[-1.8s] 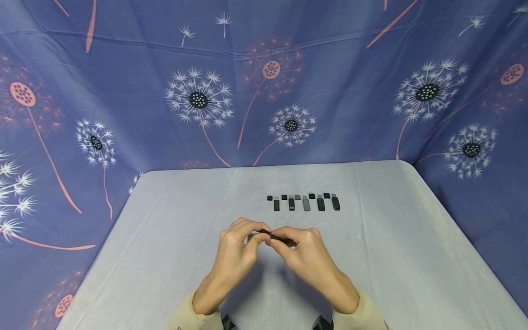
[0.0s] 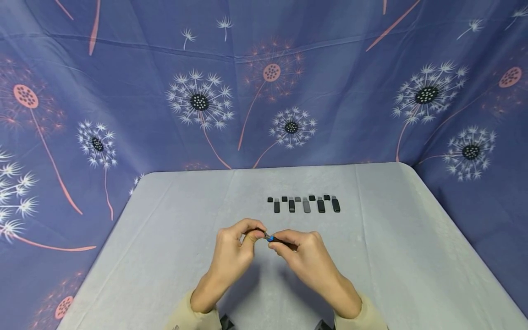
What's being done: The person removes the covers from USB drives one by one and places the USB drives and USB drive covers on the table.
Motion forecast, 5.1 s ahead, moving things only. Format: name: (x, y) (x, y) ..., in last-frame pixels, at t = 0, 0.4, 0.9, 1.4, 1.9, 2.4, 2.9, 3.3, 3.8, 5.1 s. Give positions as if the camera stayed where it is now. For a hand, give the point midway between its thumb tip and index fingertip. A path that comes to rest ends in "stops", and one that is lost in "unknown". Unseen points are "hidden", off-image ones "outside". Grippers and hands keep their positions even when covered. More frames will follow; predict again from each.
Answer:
black USB drive with blue collar: (279, 241) (281, 238) (280, 235) (292, 231) (303, 218) (302, 204) (295, 194) (288, 189) (278, 183) (259, 204)
small black USB cap: (261, 232) (263, 229) (258, 226) (254, 226) (249, 219) (246, 209) (248, 203) (251, 200) (249, 195) (250, 200)
left hand: (273, 235) (273, 233) (268, 229) (264, 230) (259, 223) (253, 207) (255, 203) (257, 201) (258, 193) (258, 198)
right hand: (274, 245) (276, 243) (278, 241) (289, 236) (304, 223) (305, 208) (300, 197) (292, 189) (281, 182) (263, 204)

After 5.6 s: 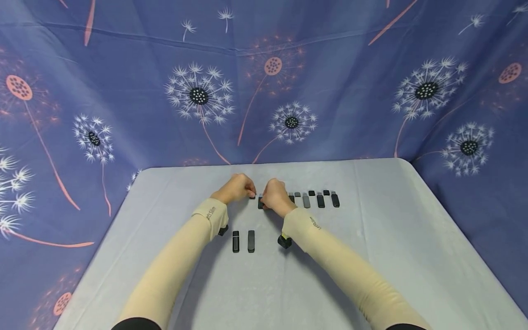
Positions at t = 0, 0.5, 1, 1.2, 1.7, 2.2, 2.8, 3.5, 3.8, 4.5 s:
left hand: (260, 197) (261, 194) (262, 194) (262, 193) (259, 185) (254, 185) (246, 204) (256, 246) (256, 261) (252, 248)
right hand: (265, 202) (267, 201) (268, 202) (267, 202) (272, 194) (287, 198) (290, 222) (292, 257) (285, 260) (267, 248)

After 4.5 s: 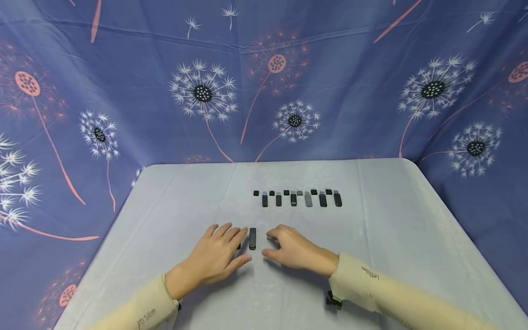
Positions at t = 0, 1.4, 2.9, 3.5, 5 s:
dark gray USB drive: (252, 240) (253, 244) (265, 228) (273, 220) (282, 233)
dark gray USB cap: (252, 230) (254, 229) (259, 223) (263, 214) (267, 226)
left hand: (253, 245) (262, 233) (269, 223) (274, 216) (278, 231)
right hand: (268, 246) (259, 243) (261, 238) (267, 226) (271, 239)

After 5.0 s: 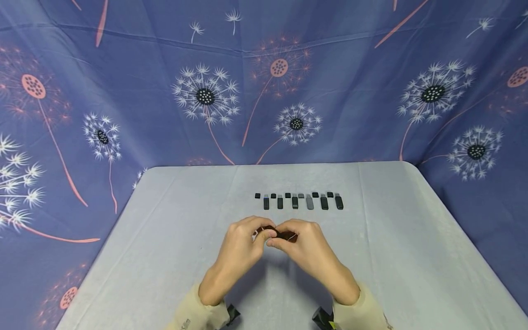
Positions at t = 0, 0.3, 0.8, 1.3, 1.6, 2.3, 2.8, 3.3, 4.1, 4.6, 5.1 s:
dark gray USB drive: (285, 235) (287, 236) (286, 238) (284, 238) (284, 239) (288, 238) (284, 239) (285, 240) (281, 244) (280, 244) (301, 249)
dark gray USB cap: (269, 228) (271, 230) (270, 232) (271, 232) (271, 231) (272, 232) (270, 233) (271, 235) (270, 238) (269, 236) (236, 216)
left hand: (281, 232) (282, 235) (282, 237) (282, 235) (282, 237) (285, 238) (281, 236) (283, 240) (280, 243) (279, 241) (245, 215)
right hand: (274, 241) (276, 243) (276, 245) (277, 246) (276, 245) (277, 244) (274, 246) (275, 248) (277, 253) (277, 252) (299, 256)

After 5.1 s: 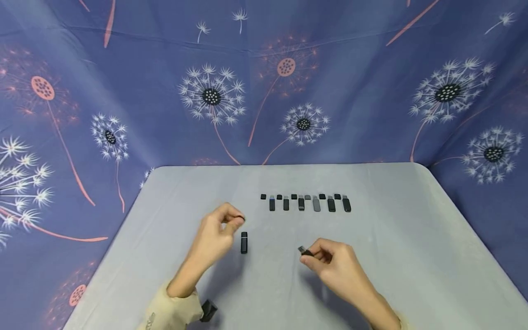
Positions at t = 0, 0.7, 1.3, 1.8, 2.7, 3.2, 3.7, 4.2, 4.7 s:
dark gray USB drive: (307, 253) (314, 238) (318, 228) (313, 214) (291, 203) (284, 197) (279, 197) (274, 195) (268, 194)
dark gray USB cap: (242, 218) (263, 233) (252, 225) (247, 213) (246, 206) (247, 203) (245, 203) (243, 201) (241, 200)
left hand: (251, 218) (271, 234) (259, 227) (254, 213) (252, 206) (253, 200) (250, 201) stops
right hand: (306, 261) (316, 241) (323, 231) (317, 215) (296, 202) (288, 197) (281, 194) (277, 193) (270, 193)

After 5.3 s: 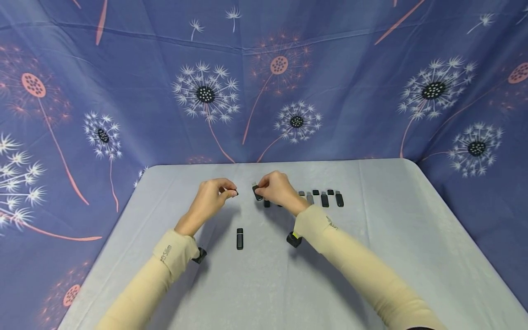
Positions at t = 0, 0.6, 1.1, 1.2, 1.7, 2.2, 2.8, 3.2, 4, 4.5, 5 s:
dark gray USB drive: (257, 192) (252, 194) (250, 198) stops
dark gray USB cap: (235, 192) (238, 193) (237, 198) (236, 198) (237, 199) (241, 196) (246, 195) stops
left hand: (240, 192) (243, 193) (242, 198) (242, 198) (243, 199) (247, 195) (253, 193) (253, 192) (253, 191) (255, 193) (258, 204)
right hand: (260, 190) (256, 193) (254, 198) (254, 200) (255, 200) (256, 200) (256, 200) (256, 200) (260, 201) (261, 202) (270, 213)

